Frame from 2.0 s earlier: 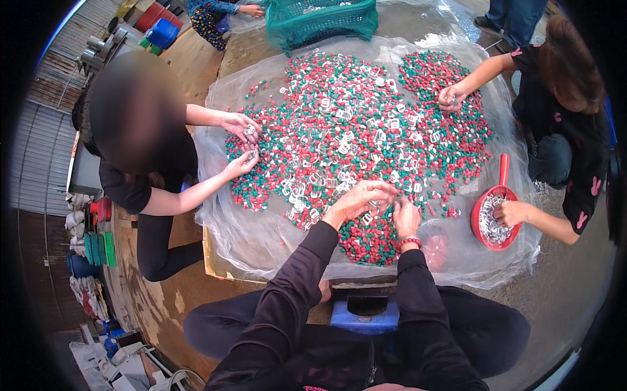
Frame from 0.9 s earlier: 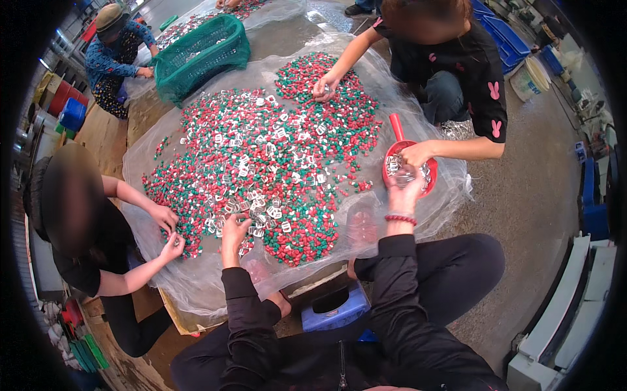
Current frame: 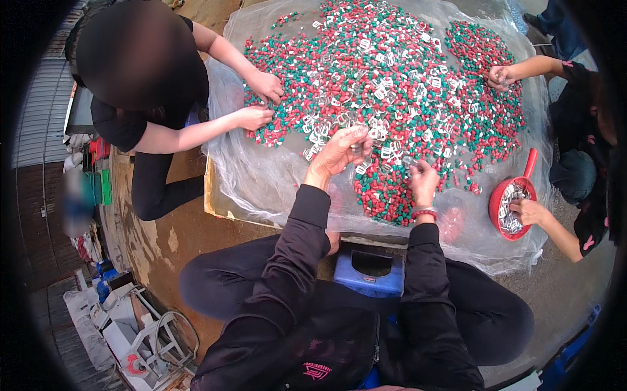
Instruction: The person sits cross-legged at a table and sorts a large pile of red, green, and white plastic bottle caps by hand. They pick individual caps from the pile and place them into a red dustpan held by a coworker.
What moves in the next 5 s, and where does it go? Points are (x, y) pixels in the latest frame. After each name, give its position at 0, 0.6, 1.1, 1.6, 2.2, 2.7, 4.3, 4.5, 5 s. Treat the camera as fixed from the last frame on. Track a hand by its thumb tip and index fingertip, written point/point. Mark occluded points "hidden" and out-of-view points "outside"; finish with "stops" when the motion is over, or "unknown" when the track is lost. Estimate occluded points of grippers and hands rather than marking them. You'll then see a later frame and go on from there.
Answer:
handful of silver metal buckles: hidden (408, 167) (409, 188) (407, 169) (402, 178) (431, 191) (408, 163) (401, 170) (412, 179)
left hand: (362, 132)/(362, 142) (386, 165)/(376, 163) (404, 165)/(402, 164) (399, 163)/(401, 158) (397, 156)/(400, 150) (373, 144)/(378, 146) (382, 152)/(382, 146) (389, 158)/(383, 148) (424, 167)/(421, 164)
right hand: (413, 167)/(414, 165) (417, 164)/(413, 157) (413, 167)/(403, 164) (410, 167)/(406, 159) (413, 158)/(401, 155) (435, 171)/(429, 169) (403, 161)/(411, 163) (395, 169)/(398, 170) (435, 168)/(419, 154)

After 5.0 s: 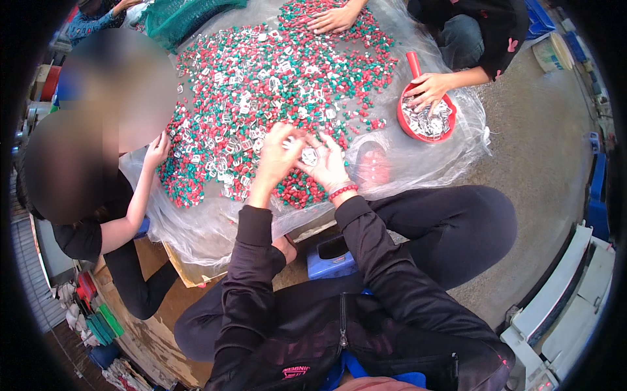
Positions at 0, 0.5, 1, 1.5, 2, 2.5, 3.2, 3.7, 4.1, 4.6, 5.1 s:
handful of silver metal buckles: (309, 156) (394, 128) hidden hidden hidden hidden hidden hidden hidden hidden hidden
handful of silver metal buckles: hidden hidden hidden hidden (336, 107) (292, 134) (289, 145) (304, 137) (301, 146) (306, 147) (311, 147)
left hand: (300, 140)/(297, 140) (310, 132)/(310, 124) (276, 136)/(277, 126) (273, 136)/(274, 126) (321, 113)/(321, 102) (278, 141)/(279, 133) (275, 140)/(277, 129) (256, 158)/(257, 163) (264, 159)/(263, 164) (266, 146)/(259, 141) (250, 144)/(250, 140)
right hand: (321, 134)/(302, 133) (406, 113)/(401, 111) (453, 96)/(444, 102) (438, 121)/(444, 115) (340, 101)/(335, 98) (300, 129)/(299, 130) (296, 138)/(292, 133) (295, 138)/(301, 134) (293, 149)/(298, 150) (286, 140)/(293, 131) (312, 140)/(312, 134)

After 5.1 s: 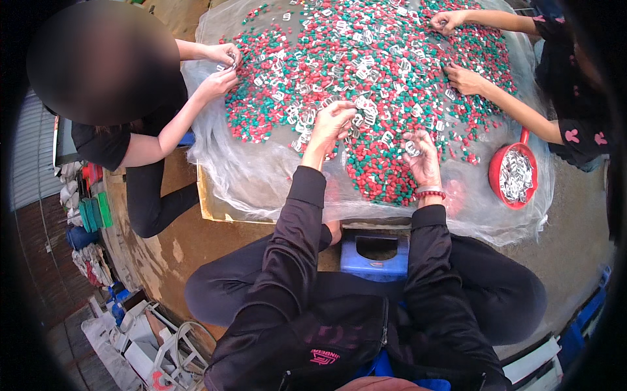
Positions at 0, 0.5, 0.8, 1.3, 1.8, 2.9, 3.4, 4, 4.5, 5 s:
handful of silver metal buckles: (411, 149) (414, 148) (415, 148) (403, 150) (385, 153) hidden (451, 128) (470, 159) (477, 173) (468, 175)
left hand: (353, 113)/(353, 108) (317, 126)/(324, 123) (367, 141)/(369, 134) (259, 149)/(268, 138) (373, 146)/(378, 140) (408, 155)/(408, 144) (461, 145)/(459, 143) (477, 108)/(473, 104) (424, 122)/(419, 117) (439, 137)/(433, 132)
right hand: (416, 143)/(418, 137) (386, 142)/(388, 136) (408, 138)/(411, 138) (408, 127)/(402, 132) (388, 156)/(381, 144) (410, 147)/(406, 137) (455, 134)/(451, 126) (474, 97)/(473, 97) (482, 163)/(476, 160) (471, 168)/(468, 167)

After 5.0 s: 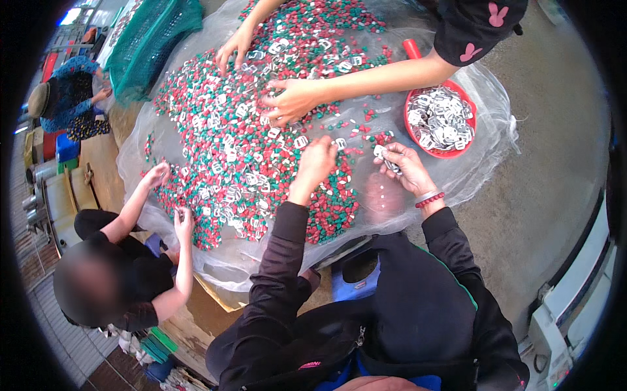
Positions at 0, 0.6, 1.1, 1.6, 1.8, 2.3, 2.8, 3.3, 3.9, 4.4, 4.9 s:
handful of silver metal buckles: (387, 158) (387, 162) (374, 164) (369, 163) (371, 163) (370, 163) (370, 166) (391, 171) (400, 158) hidden hidden
left hand: (335, 146)/(329, 144) (369, 157)/(370, 159) (361, 164)/(357, 165) (360, 160)/(352, 159) (360, 159)/(352, 157) (360, 153)/(352, 153) (364, 159)/(358, 155) (335, 147)/(344, 148) (411, 163)/(402, 152) (316, 143)/(312, 136) (420, 144)/(421, 127)
right hand: (385, 150)/(383, 151) (385, 154)/(383, 155) (372, 156)/(372, 160) (370, 153)/(369, 157) (370, 153)/(370, 157) (369, 155)/(369, 158) (368, 154)/(369, 158) (386, 157)/(377, 154) (401, 140)/(391, 137) (474, 107)/(465, 100) (455, 130)/(438, 119)

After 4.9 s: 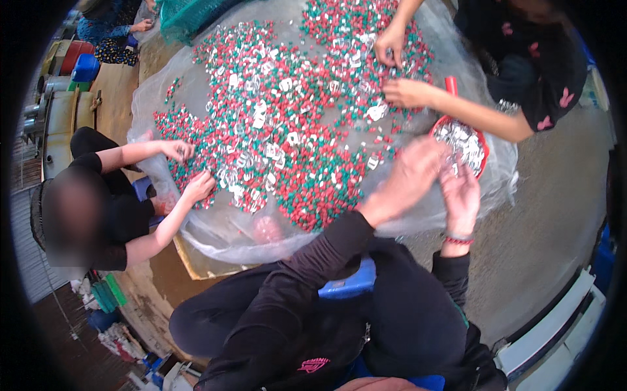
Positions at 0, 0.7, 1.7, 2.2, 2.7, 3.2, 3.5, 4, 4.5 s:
left hand: (441, 164)/(445, 150) (350, 159)/(350, 154) (289, 148)/(297, 140) (328, 134)/(322, 124) (338, 131)/(330, 133) (320, 127)/(318, 124) (346, 128)/(334, 120) (330, 102)/(335, 104) (315, 109)/(317, 122)
right hand: (468, 165)/(456, 151) (379, 124)/(384, 103) (392, 116)/(392, 98) (363, 153)/(358, 139) (376, 140)/(381, 136) (375, 137)/(372, 128) (356, 101)/(358, 84) (349, 136)/(351, 136) (365, 131)/(366, 110)

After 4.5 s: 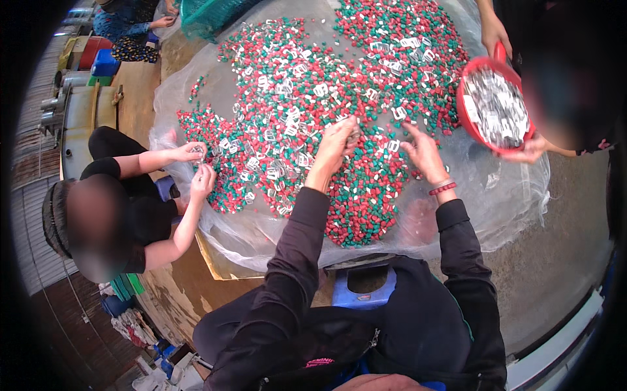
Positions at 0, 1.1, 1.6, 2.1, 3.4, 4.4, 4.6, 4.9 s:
few silver metal buckles: hidden (448, 164) (448, 162) hidden (490, 168) stops
small stack of silver metal buckles: hidden hidden hidden hidden hidden (340, 142) (351, 146) (364, 151)
left hand: (352, 118)/(354, 132) (378, 109)/(382, 105) (392, 151)/(384, 141) (389, 144)/(384, 133) (395, 83)/(399, 75) (332, 115)/(359, 127) (377, 149)/(374, 138) (369, 143)/(365, 147)
right hand: (403, 143)/(404, 121) (446, 149)/(437, 147) (447, 154)/(442, 129) (443, 173)/(436, 166) (424, 94)/(420, 61) (410, 155)/(408, 142) (407, 156)/(407, 140) (419, 157)/(420, 129)

